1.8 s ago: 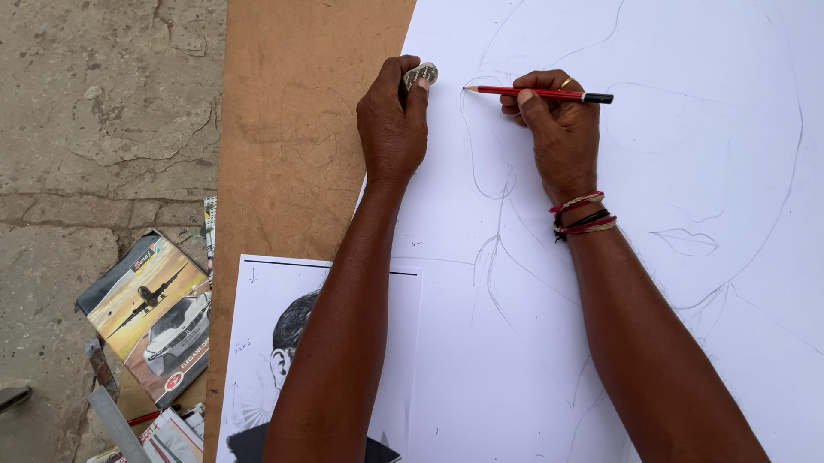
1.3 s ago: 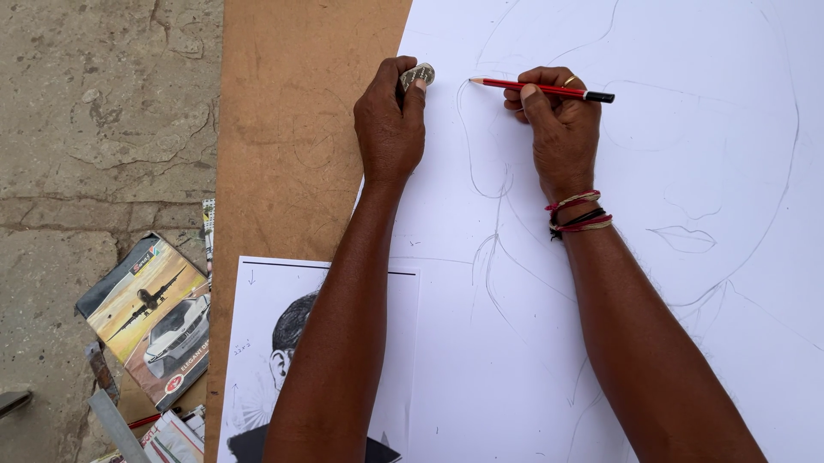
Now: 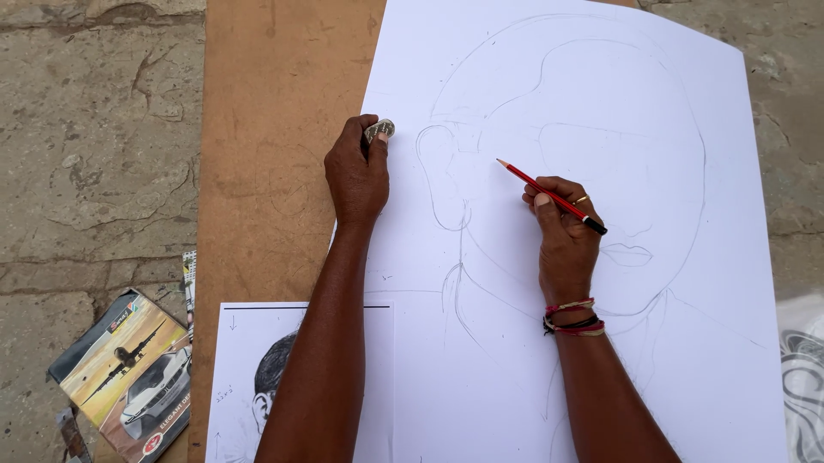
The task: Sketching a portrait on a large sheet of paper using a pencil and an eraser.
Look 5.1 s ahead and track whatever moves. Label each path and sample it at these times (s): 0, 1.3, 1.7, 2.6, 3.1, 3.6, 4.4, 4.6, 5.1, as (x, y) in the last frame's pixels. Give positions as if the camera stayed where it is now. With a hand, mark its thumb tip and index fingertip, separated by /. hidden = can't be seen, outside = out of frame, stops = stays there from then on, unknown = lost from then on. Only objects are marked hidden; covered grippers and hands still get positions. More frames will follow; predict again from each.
red and black pencil: (551, 195) (819, 424) outside hidden hidden hidden (786, 226) (803, 219) (616, 234)
worn grey eraser: (380, 130) (333, 193) (327, 277) (352, 217) (367, 187) (359, 194) (339, 216) stops
large white sheet with portrait sketch: (566, 257) (553, 270) (569, 260) (609, 195) (633, 155) (591, 150) (545, 133) (534, 160) (534, 160)
left hand: (382, 133)/(377, 124) (336, 198)/(335, 188) (328, 285)/(326, 266) (350, 225)/(348, 207) (368, 195)/(365, 180) (358, 207)/(352, 193) (338, 227)/(332, 216) stops
right hand: (541, 194)/(539, 184) (782, 401)/(802, 401) (798, 373)/outside unknown

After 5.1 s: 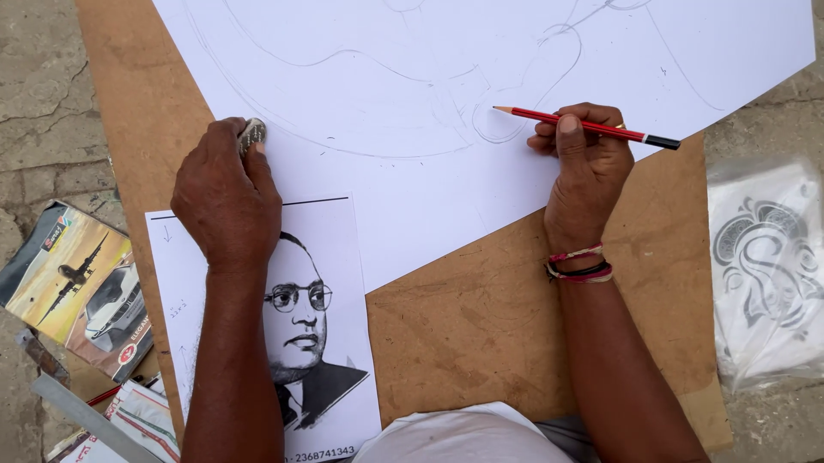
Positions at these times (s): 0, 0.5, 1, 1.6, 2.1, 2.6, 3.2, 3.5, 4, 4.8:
red and black pencil: (586, 126) (561, 135) (557, 135) (552, 142) (557, 134) (552, 139) (560, 135) (550, 142) (549, 154) (562, 168)
left hand: (255, 148)/(242, 135) (256, 141)/(240, 125) (257, 142)/(240, 124) (257, 139)/(243, 123) (257, 139)/(243, 123) (256, 138)/(243, 121) stops
right hand: (563, 116)/(558, 113) (539, 126)/(536, 120) (535, 126)/(533, 120) (530, 134)/(525, 129) (536, 126)/(533, 120) (533, 130)/(529, 124) (539, 125)/(536, 121) (528, 133)/(525, 127) (527, 147)/(523, 140) (540, 163)/(534, 152)

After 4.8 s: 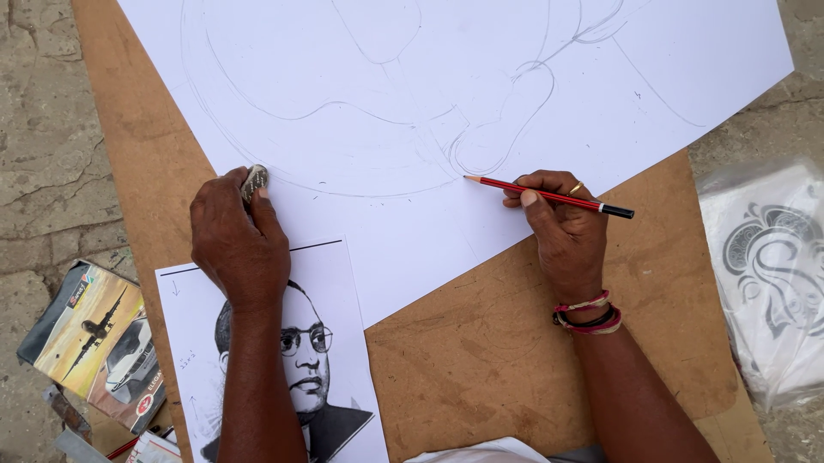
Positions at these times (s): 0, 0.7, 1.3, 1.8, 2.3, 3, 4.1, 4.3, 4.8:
red and black pencil: (548, 195) (569, 191) (585, 169) (602, 168) (514, 206) (507, 207) (504, 211) stops
worn grey eraser: (254, 180) (251, 181) (250, 183) (252, 182) (428, 141) (438, 166) (424, 164) (427, 146) (423, 167)
left hand: (258, 191)/(243, 175) (256, 193)/(241, 177) (254, 193)/(239, 178) (254, 191)/(239, 176) (418, 151)/(422, 129) (432, 175)/(434, 159) (416, 172)/(416, 157) (417, 153)/(417, 137) (413, 168)/(414, 154)
right hand: (527, 192)/(521, 182) (548, 188)/(542, 179) (565, 165)/(559, 157) (576, 162)/(575, 144) (484, 226)/(495, 193) (477, 230)/(490, 197) (475, 232)/(488, 200) stops

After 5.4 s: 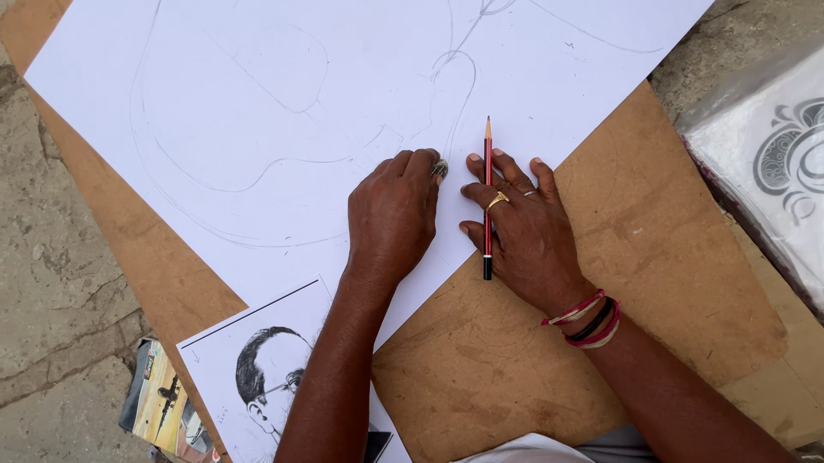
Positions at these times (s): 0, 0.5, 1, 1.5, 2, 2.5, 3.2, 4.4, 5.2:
red and black pencil: (488, 198) (484, 200) (486, 202) (487, 201) (488, 200) (488, 201) (434, 224) (712, 10) (536, 165)
worn grey eraser: (439, 168) (437, 174) (453, 126) (415, 181) (419, 182) (445, 167) (316, 242) (313, 241) (317, 234)
large white sheet with portrait sketch: (380, 45) (380, 45) (380, 45) (380, 45) (380, 45) (380, 45) (380, 45) (319, 29) (289, 82)
left hand: (436, 177)/(430, 162) (436, 180)/(429, 175) (444, 133)/(438, 132) (401, 188)/(405, 181) (407, 193)/(415, 179) (428, 179)/(432, 172) (316, 250)/(313, 236) (315, 251)/(309, 234) (320, 240)/(313, 227)
right hand: (464, 229)/(466, 193) (463, 231)/(465, 195) (464, 232)/(466, 196) (465, 232)/(467, 196) (464, 231)/(466, 197) (464, 232)/(466, 195) (413, 275)/(417, 217) (661, 15)/outside (520, 157)/(509, 129)

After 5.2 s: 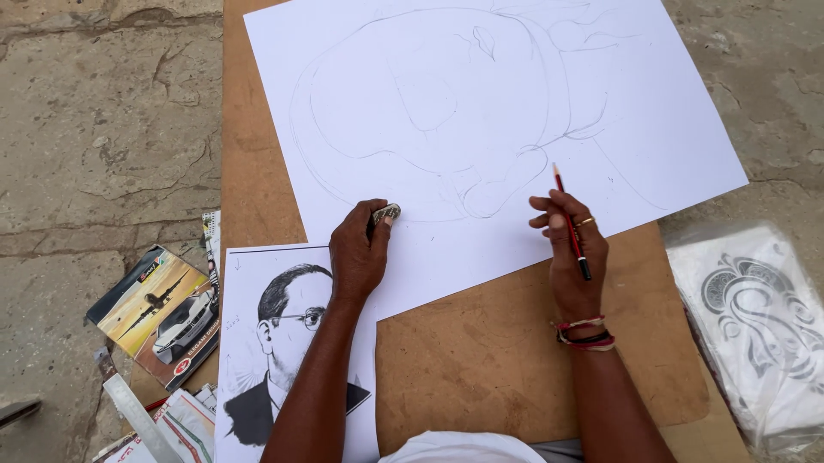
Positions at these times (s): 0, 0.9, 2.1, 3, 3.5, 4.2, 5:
red and black pencil: (572, 221) (535, 203) (522, 207) (521, 220) (528, 228) (525, 209) (526, 215)
right hand: (565, 211)/(561, 194) (520, 197)/(515, 192) (509, 202)/(503, 198) (507, 216)/(501, 212) (514, 223)/(508, 220) (511, 207)/(506, 204) (509, 215)/(503, 211)

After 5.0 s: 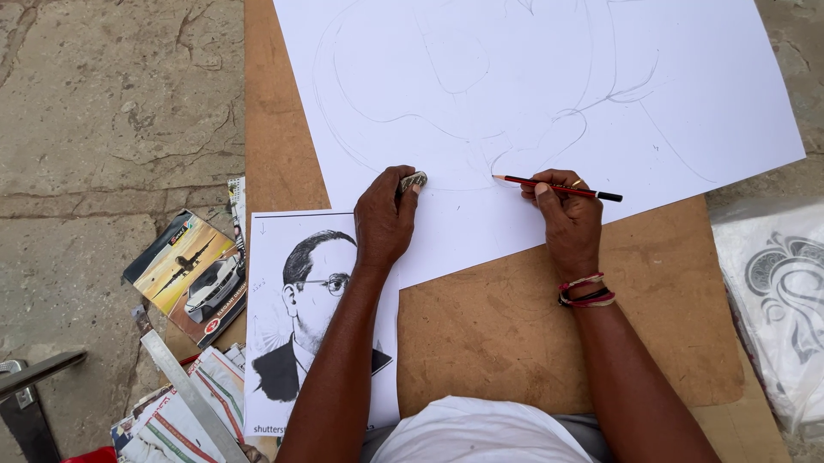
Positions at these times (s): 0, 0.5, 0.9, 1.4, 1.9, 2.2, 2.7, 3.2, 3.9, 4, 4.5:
red and black pencil: (558, 186) (561, 197) (559, 193) (565, 198) (575, 202) (581, 202) (595, 201) (611, 190) (628, 176) (631, 174) (642, 169)
right hand: (539, 185)/(533, 182) (545, 192)/(538, 189) (545, 189)/(538, 186) (547, 194)/(541, 190) (557, 198)/(551, 193) (563, 199)/(556, 195) (576, 196)/(570, 193) (592, 185)/(585, 182) (611, 171)/(605, 166) (614, 169)/(607, 166) (626, 162)/(621, 158)

